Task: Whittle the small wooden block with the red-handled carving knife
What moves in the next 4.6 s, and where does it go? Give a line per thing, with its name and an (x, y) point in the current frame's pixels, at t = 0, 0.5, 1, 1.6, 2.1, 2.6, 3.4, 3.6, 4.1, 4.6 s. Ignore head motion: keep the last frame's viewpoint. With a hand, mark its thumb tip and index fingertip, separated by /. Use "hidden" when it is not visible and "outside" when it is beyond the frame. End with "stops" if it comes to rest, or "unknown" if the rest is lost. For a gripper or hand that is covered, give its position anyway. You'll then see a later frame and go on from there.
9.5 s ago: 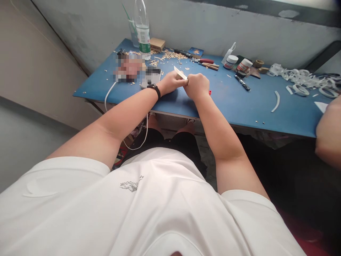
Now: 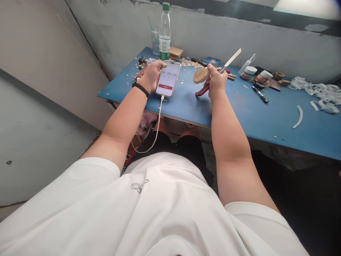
red-handled carving knife: (219, 73) (219, 71) (216, 71) (213, 73) (222, 70) (209, 72) (202, 84) stops
small oval wooden block: (201, 75) (199, 76) (197, 77) (195, 80) (207, 73) (198, 73) (198, 80) stops
smartphone with white charging cable: hidden (163, 78) (149, 80) stops
right hand: (210, 51)/(214, 71) (208, 52)/(212, 73) (201, 56)/(208, 73) (199, 63)/(201, 77) (214, 57)/(213, 72) (200, 63)/(207, 74) (198, 90)/(201, 89) (197, 89)/(203, 90) (195, 87)/(201, 90) (195, 82)/(201, 88)

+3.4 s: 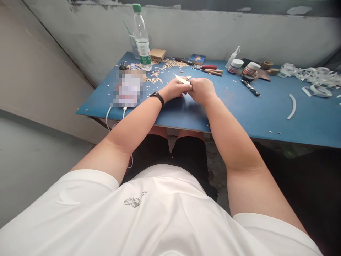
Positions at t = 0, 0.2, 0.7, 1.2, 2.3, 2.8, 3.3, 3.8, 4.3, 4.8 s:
right hand: (186, 90)/(189, 90) (186, 89)/(191, 90) (183, 88)/(190, 91) (182, 83)/(190, 88) (191, 90)/(192, 93) (189, 92)/(189, 95) (188, 90)/(190, 93) (188, 87)/(192, 90) (192, 89)/(193, 91) (188, 90)/(189, 91)

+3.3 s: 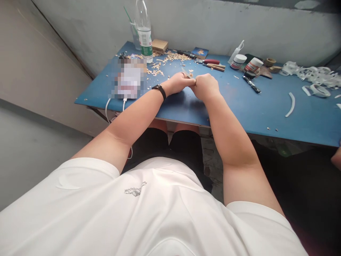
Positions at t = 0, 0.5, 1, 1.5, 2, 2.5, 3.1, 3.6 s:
left hand: (194, 82)/(183, 83) (195, 83)/(184, 81) (194, 82)/(184, 81) (195, 81)/(189, 84) (197, 81)/(190, 80) (195, 83)/(189, 87) (194, 83)/(190, 84) (196, 81)/(188, 87)

